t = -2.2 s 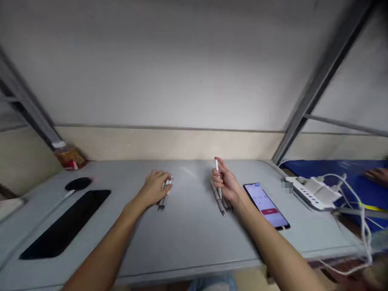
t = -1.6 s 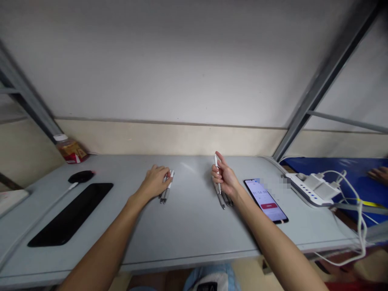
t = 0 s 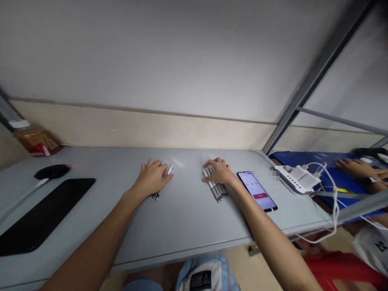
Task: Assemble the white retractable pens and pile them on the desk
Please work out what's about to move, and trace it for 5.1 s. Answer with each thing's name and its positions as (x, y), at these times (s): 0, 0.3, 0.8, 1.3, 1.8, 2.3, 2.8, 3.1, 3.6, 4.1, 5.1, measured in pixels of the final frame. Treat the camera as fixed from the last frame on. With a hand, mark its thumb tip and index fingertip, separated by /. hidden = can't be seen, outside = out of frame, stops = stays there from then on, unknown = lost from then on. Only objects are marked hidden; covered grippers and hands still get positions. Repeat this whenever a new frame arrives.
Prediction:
white retractable pen: (166, 179) (168, 178) (183, 175) (187, 170) (185, 172) (181, 170) (184, 173) (185, 174) (186, 175) (188, 173) (190, 173)
left hand: (172, 175)/(163, 178) (173, 177)/(166, 178) (182, 178)/(178, 180) (184, 173)/(185, 174) (182, 172)/(182, 176) (175, 171)/(176, 178) (181, 174)/(180, 178) (183, 177)/(184, 178) (185, 177)/(184, 180) (185, 175)/(184, 179) (186, 177)/(192, 176)
right hand: (204, 182)/(205, 169) (204, 178)/(205, 168) (196, 175)/(194, 165) (199, 164)/(201, 173) (196, 171)/(198, 179) (195, 169)/(193, 172) (192, 174)/(190, 173) (191, 177)/(189, 171) (192, 178)/(189, 175) (191, 175)/(187, 173) (198, 172)/(191, 174)

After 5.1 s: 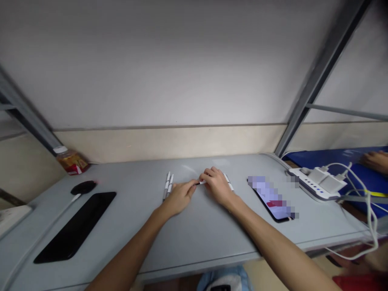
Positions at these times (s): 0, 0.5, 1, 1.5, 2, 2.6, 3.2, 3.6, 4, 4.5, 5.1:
left hand: (196, 187)/(201, 185) (191, 180)/(195, 178) (191, 181)/(197, 178) (193, 185)/(194, 188) (194, 186)/(195, 187) (193, 185)/(195, 187) (194, 186)/(196, 188) (193, 186)/(196, 189) (192, 185)/(194, 192) (192, 186)/(194, 187) (189, 183)/(191, 188)
right hand: (207, 181)/(201, 183) (209, 171)/(205, 171) (208, 175)/(202, 174) (201, 185)/(195, 183) (199, 185)/(196, 184) (199, 185)/(197, 185) (199, 186)/(199, 186) (198, 185)/(199, 188) (199, 188)/(198, 186) (201, 186)/(200, 185) (201, 184)/(199, 182)

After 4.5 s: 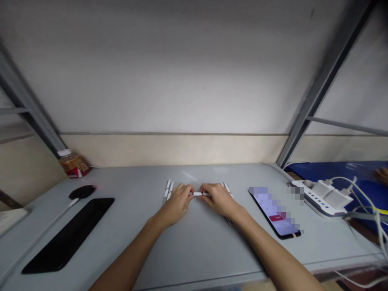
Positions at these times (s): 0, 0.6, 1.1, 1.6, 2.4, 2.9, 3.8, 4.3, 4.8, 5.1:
white retractable pen: (196, 194) (195, 191) (194, 191) (195, 191) (224, 184) (227, 186) (221, 187) (218, 198) (218, 207) (220, 210)
left hand: (192, 195)/(194, 197) (189, 193)/(191, 198) (189, 193)/(190, 197) (188, 192)/(189, 198) (186, 189)/(185, 193) (173, 187)/(172, 187) (173, 188)/(172, 187) (174, 189)/(172, 187) stops
right hand: (201, 196)/(200, 194) (202, 194)/(200, 192) (204, 193)/(201, 188) (203, 187)/(205, 200) (219, 170)/(215, 171) (221, 170)/(220, 164) (216, 172)/(212, 169) (210, 184)/(207, 179) (205, 198)/(208, 187) (205, 197)/(206, 186)

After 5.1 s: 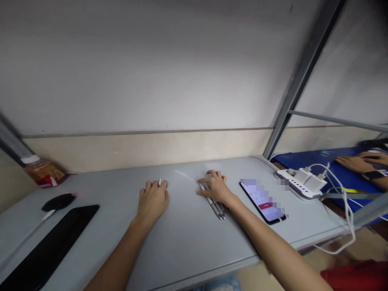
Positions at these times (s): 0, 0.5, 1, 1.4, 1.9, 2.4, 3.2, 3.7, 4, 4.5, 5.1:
white retractable pen: (168, 190) (175, 190) (184, 188) (185, 186) (184, 187) (186, 191) (189, 192) (191, 190) (188, 184) (192, 187) (191, 190)
left hand: (165, 192)/(166, 188) (177, 192)/(180, 190) (186, 192)/(189, 189) (179, 187)/(182, 191) (179, 187)/(181, 194) (184, 193)/(187, 196) (187, 192)/(186, 197) (189, 194)/(192, 192) (182, 187)/(188, 186) (184, 190)/(189, 189) (188, 192)/(189, 194)
right hand: (198, 194)/(198, 182) (200, 178)/(201, 170) (197, 183)/(198, 189) (199, 180)/(202, 193) (196, 186)/(194, 190) (196, 193)/(189, 194) (192, 192)/(191, 195) (200, 190)/(193, 190) (200, 182)/(199, 181) (201, 187)/(196, 186) (195, 192)/(191, 191)

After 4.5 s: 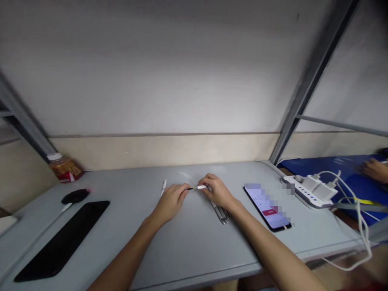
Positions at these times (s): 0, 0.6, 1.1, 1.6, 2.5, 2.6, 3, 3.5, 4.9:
white retractable pen: (194, 188) (194, 192) (192, 191) (190, 189) (189, 187) (189, 188) (188, 187) (188, 188) (216, 183)
left hand: (188, 191)/(192, 190) (191, 193)/(192, 196) (189, 193)/(192, 194) (187, 191)/(190, 194) (184, 189)/(186, 194) (184, 189)/(186, 193) (184, 188)/(186, 191) (184, 188)/(186, 192) (165, 189)/(163, 186)
right hand: (204, 189)/(199, 188) (198, 194)/(194, 192) (197, 194)/(193, 188) (199, 191)/(196, 186) (202, 183)/(204, 191) (201, 186)/(202, 187) (199, 190)/(200, 182) (200, 191)/(198, 188) (214, 168)/(213, 163)

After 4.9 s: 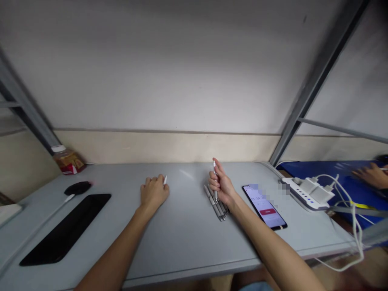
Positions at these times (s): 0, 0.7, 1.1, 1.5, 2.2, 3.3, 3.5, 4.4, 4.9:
white retractable pen: (215, 181) (215, 183) (206, 191) (209, 204) (211, 206) hidden hidden hidden hidden
white retractable pen: (165, 182) (165, 182) (162, 183) (161, 186) (168, 185) (186, 178) (186, 178) (185, 180) (182, 177)
left hand: (165, 185)/(164, 182) (165, 186)/(163, 182) (166, 186)/(162, 183) (165, 187)/(162, 187) (172, 186)/(167, 190) (187, 188)/(187, 184) (186, 190)/(187, 184) (186, 195)/(186, 186) (190, 191)/(186, 183)
right hand: (214, 166)/(214, 161) (214, 167)/(213, 165) (203, 177)/(199, 176) (199, 193)/(203, 189) (201, 195)/(206, 185) (194, 186)/(194, 180) (194, 188)/(193, 181) (191, 195)/(188, 194) (194, 194)/(192, 196)

